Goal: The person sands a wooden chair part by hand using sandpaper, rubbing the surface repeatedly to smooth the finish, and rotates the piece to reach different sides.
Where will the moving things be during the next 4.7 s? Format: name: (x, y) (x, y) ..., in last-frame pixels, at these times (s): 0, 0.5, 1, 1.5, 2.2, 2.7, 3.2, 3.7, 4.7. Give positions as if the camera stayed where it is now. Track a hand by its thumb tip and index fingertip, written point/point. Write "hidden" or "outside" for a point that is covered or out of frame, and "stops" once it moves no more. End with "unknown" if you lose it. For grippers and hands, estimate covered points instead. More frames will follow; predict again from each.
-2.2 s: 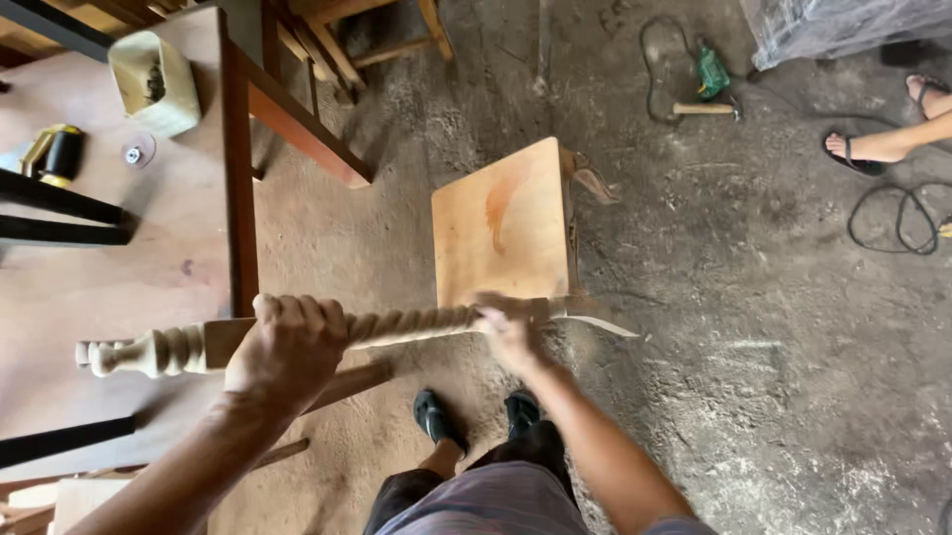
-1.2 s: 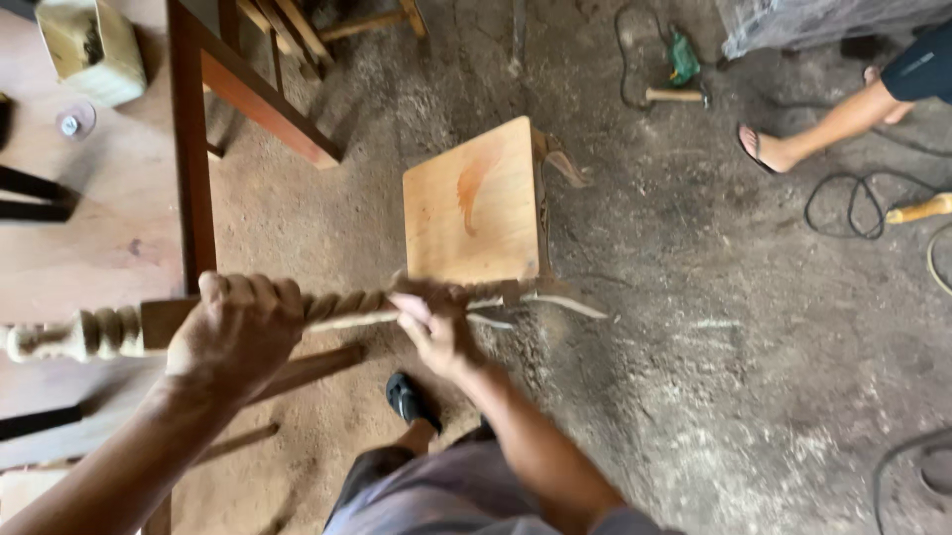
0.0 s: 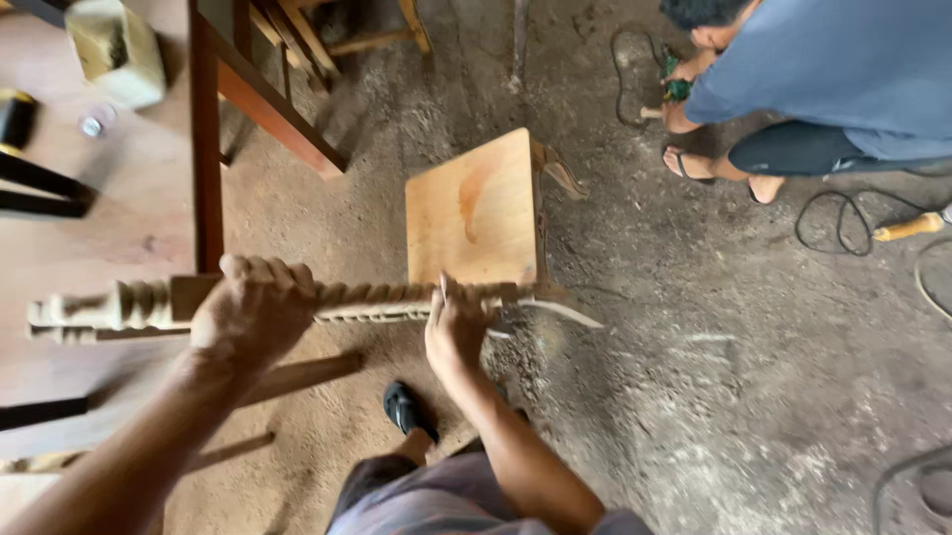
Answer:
wooden chair with twisted back posts: (416, 282) (416, 285) (415, 279) (407, 279) (391, 293) (393, 289) (393, 298) (385, 286) (387, 282)
folded pink sandpaper: (443, 288) (441, 309) (469, 273) (458, 275) (469, 284) (467, 324) (449, 316) (437, 303) (438, 306)
left hand: (322, 299)/(272, 299) (313, 289)/(272, 283) (322, 290)/(269, 281) (334, 293)/(272, 292) (310, 295)/(281, 294) (316, 294)/(275, 290) (305, 291)/(275, 285) (304, 289)/(254, 286) (341, 290)/(308, 296)
right hand: (437, 286)/(441, 273) (438, 294)/(438, 319) (468, 279)/(466, 291) (454, 283)/(458, 267) (458, 276)/(458, 279) (458, 316)/(459, 334) (457, 278)/(462, 294) (444, 295)/(451, 307) (456, 278)/(452, 295)

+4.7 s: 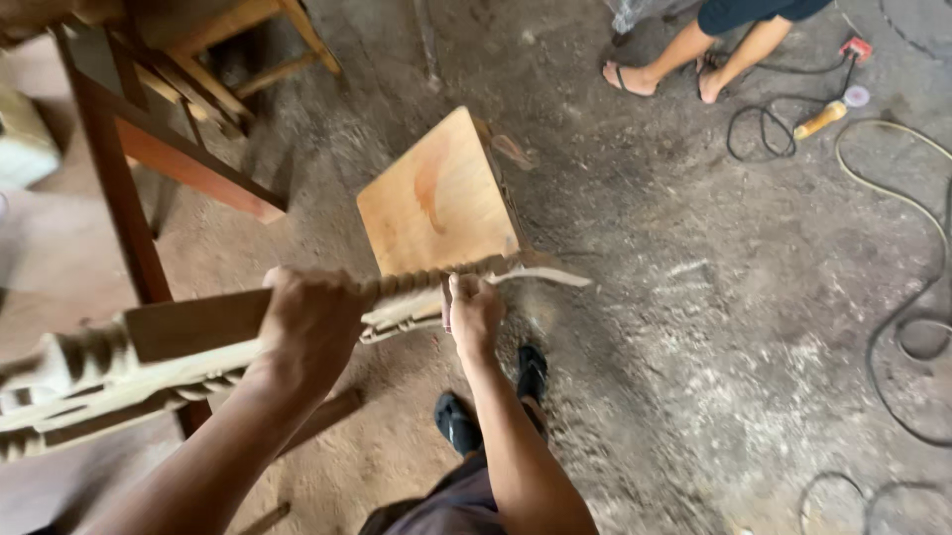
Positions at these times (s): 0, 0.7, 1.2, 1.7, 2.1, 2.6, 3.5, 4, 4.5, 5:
folded pink sandpaper: (448, 302) (426, 312) (468, 280) (469, 273) (463, 291) (453, 256) (422, 326) (475, 272) (458, 293) (465, 284)
left hand: (350, 301)/(316, 315) (364, 279)/(337, 294) (374, 290)/(346, 304) unknown
right hand: (458, 268)/(459, 287) (444, 285)/(432, 307) (471, 264)/(468, 290) (477, 258)/(477, 272) (484, 278)/(478, 281) (460, 236)/(470, 250) (418, 301)/(420, 313) (489, 251)/(476, 277) (467, 266)/(462, 299) (475, 267)/(462, 278)

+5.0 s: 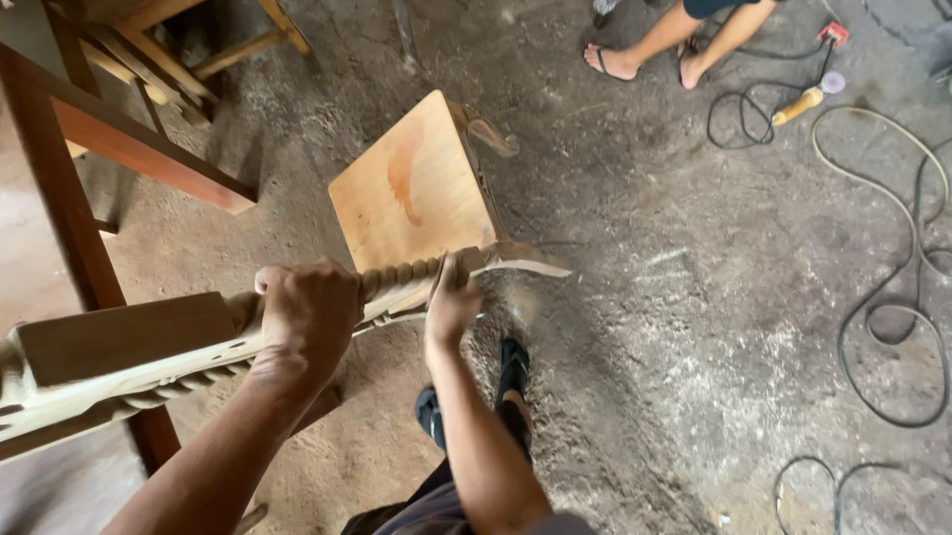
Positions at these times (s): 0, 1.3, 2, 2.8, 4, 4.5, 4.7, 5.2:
folded pink sandpaper: (440, 278) (439, 273) (439, 292) (444, 279) (431, 262) (443, 294) (434, 269) (447, 254)
right hand: (451, 261)/(438, 272) (446, 258)/(439, 270) (439, 267)/(432, 286) (447, 267)/(450, 275) (424, 259)/(439, 263) (444, 268)/(441, 282) (440, 250)/(440, 265) (442, 239)/(459, 258)

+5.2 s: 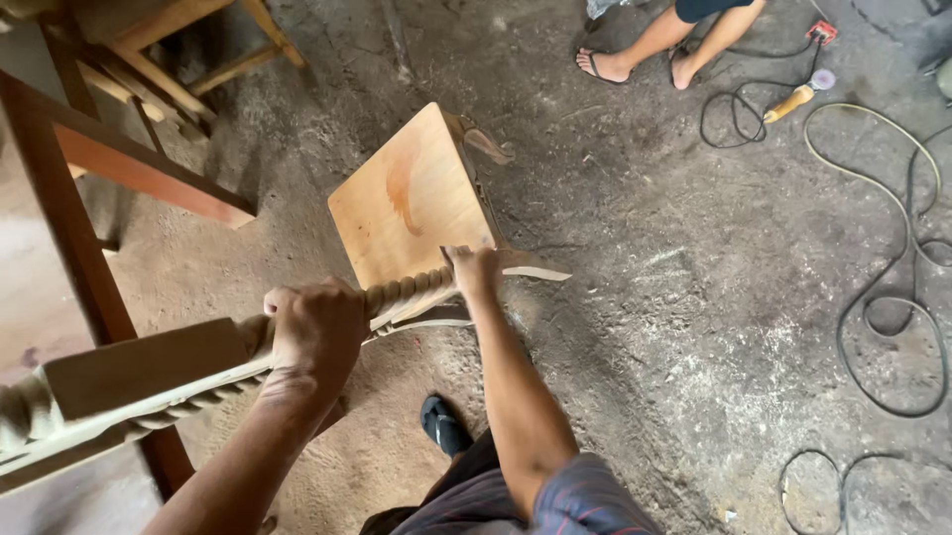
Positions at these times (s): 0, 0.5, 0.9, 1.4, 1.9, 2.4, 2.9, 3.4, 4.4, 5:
wooden chair with twisted back posts: (382, 291) (380, 287) (382, 287) (386, 289) (387, 291) (386, 293) (382, 296) (387, 293) (468, 299) (473, 319)
folded pink sandpaper: (448, 260) (453, 258) (452, 262) (463, 271) (464, 282) (444, 318) (458, 296) (477, 260) (494, 306) (489, 305)
left hand: (336, 299)/(323, 307) (345, 298)/(320, 312) (354, 293)/(321, 311) (360, 301)/(316, 325) (355, 302)/(315, 320) (372, 304)/(313, 325) (358, 304)/(315, 319) (333, 308)/(311, 326) (381, 367)/(321, 381) (411, 391)/(360, 414)
right hand: (442, 246)/(459, 264) (456, 252)/(458, 264) (459, 250)/(462, 268) (463, 264)/(467, 280) (469, 270)/(464, 273) (439, 304)/(445, 305) (467, 268)/(488, 261) (474, 247)/(478, 262) (488, 300)/(503, 299) (485, 314)/(496, 294)

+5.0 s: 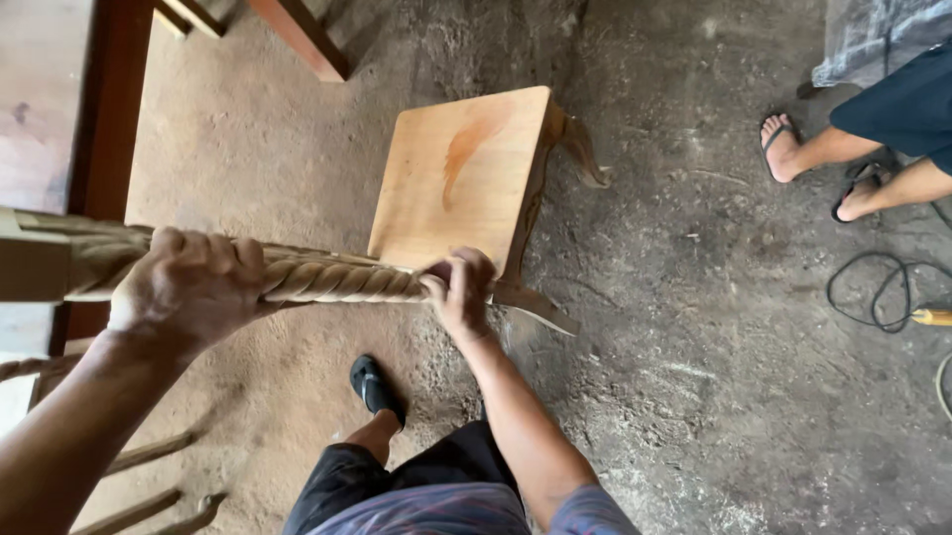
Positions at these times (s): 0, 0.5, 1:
wooden chair with twisted back posts: (372, 270) (417, 290) (417, 290)
folded pink sandpaper: (439, 273) (514, 405) (599, 431)
left hand: (285, 296)/(219, 283) (344, 342)/(301, 294) (623, 455)/(592, 402)
right hand: (430, 279)/(451, 267) (507, 404)/(527, 405) (605, 453)/(613, 433)

